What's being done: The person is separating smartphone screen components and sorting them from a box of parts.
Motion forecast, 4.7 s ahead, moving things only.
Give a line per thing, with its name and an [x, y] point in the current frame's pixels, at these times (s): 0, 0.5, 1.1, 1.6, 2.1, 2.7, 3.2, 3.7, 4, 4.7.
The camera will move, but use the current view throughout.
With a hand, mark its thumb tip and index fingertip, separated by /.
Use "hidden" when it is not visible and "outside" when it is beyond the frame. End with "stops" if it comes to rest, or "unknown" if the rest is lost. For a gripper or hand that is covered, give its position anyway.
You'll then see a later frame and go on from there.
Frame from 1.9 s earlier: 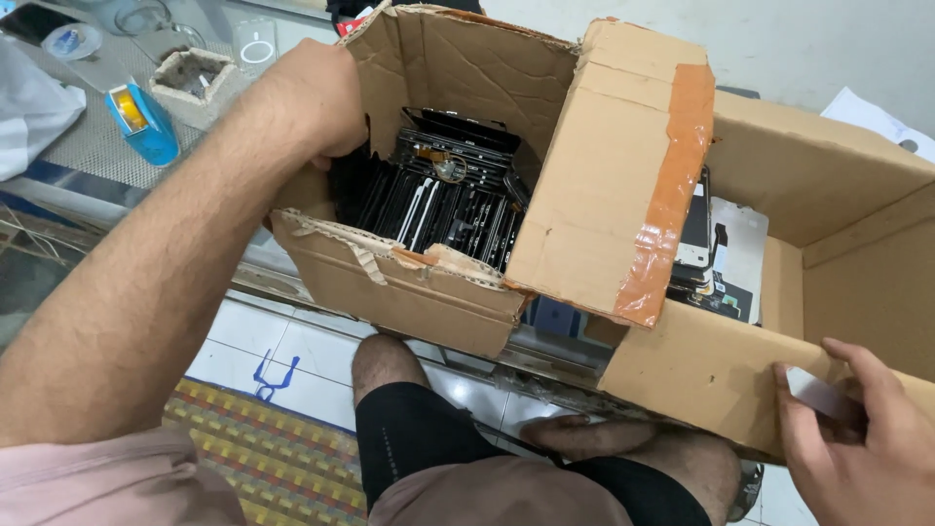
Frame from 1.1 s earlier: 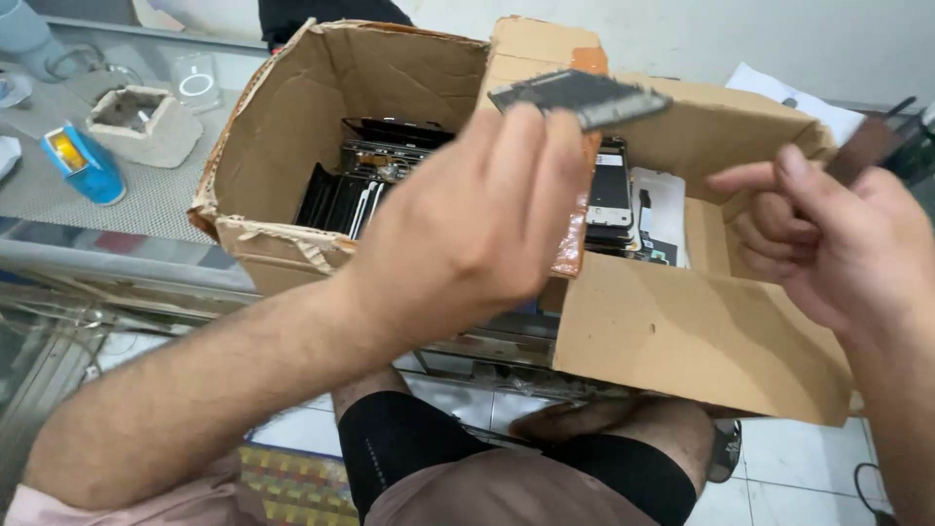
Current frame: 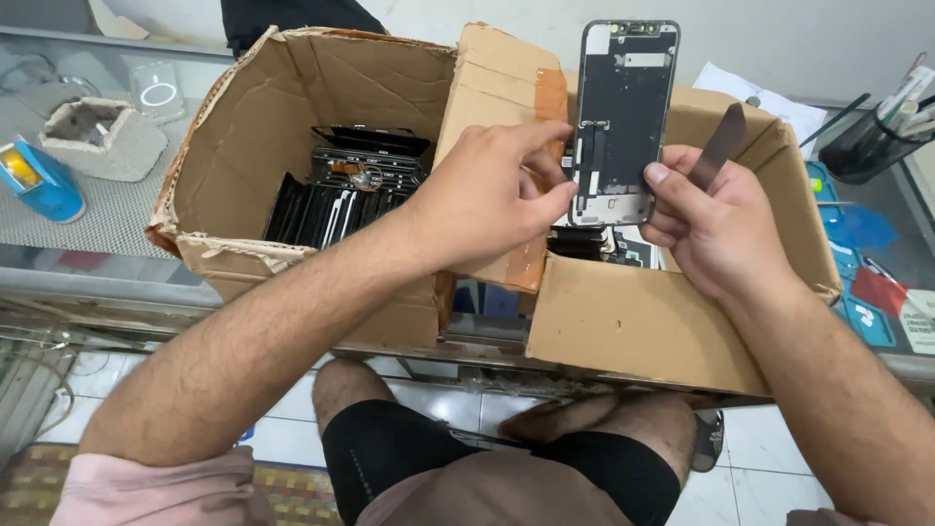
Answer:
black phone screen with metal plate: [624, 123] [608, 133] [603, 148] [591, 163] stops
flat metal pry tool: [717, 148] [695, 170] [705, 179] [620, 258] [594, 266] [588, 264] [588, 269] [588, 270] [585, 262] [628, 251]
left hand: [573, 189]/[579, 133] [559, 197]/[571, 182] [595, 138]/[599, 145] [583, 149]/[588, 158] [582, 147]/[587, 150] [580, 150]/[578, 156] [577, 150]/[577, 156] [578, 153]/[577, 161] [580, 154]/[577, 163] [577, 153]/[585, 153]
right hand: [651, 170]/[649, 173] [637, 185]/[636, 182] [646, 192]/[658, 167] [614, 271]/[620, 224] [594, 277]/[595, 251] [590, 275]/[589, 250] [588, 278]/[588, 254] [590, 277]/[586, 256] [587, 273]/[588, 248] [627, 266]/[633, 231]

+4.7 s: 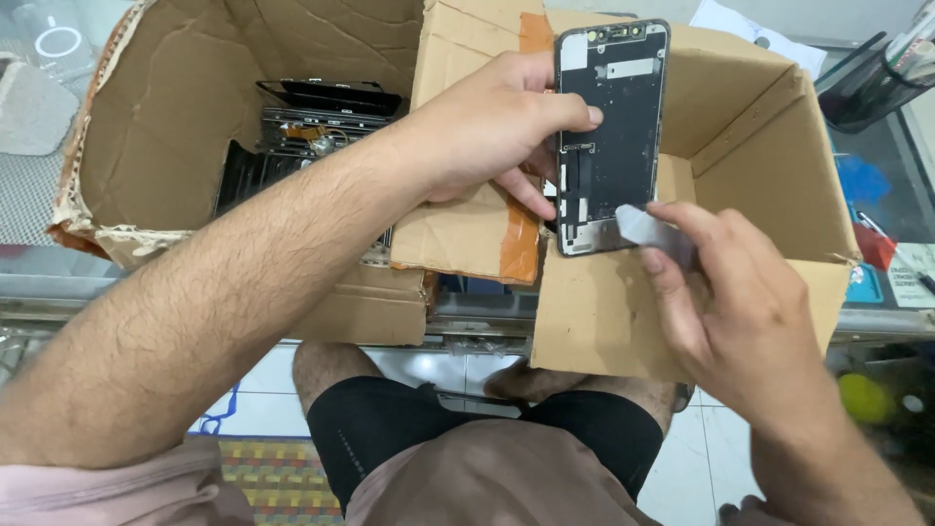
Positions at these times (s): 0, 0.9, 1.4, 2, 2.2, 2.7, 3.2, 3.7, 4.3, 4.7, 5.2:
black phone screen with metal plate: [609, 136] [611, 131] [613, 134] [616, 134] [617, 136] [614, 144] [716, 119] [645, 175] [624, 182] stops
flat metal pry tool: [653, 234] [588, 279] [630, 274] [632, 294] [632, 295] [721, 186] [846, 74] [684, 132] [693, 330] [684, 338] [677, 337]
left hand: [597, 116]/[602, 114] [589, 162]/[608, 109] [588, 161]/[609, 115] [587, 150]/[611, 112] [587, 151]/[613, 109] [586, 150]/[612, 110] [523, 158]/[519, 42] [389, 200]/[338, 247] [278, 163]/[280, 182] [234, 138]/[231, 99] [242, 156]/[246, 135]
right hand: [651, 251]/[659, 210] [570, 261]/[577, 181] [598, 228]/[596, 187] [604, 230]/[580, 217] [605, 229]/[582, 215] [666, 159]/[648, 163] [760, 96]/[754, 114] [668, 157]/[679, 186] [645, 306]/[681, 254] [638, 296]/[682, 254] [636, 297]/[682, 253]

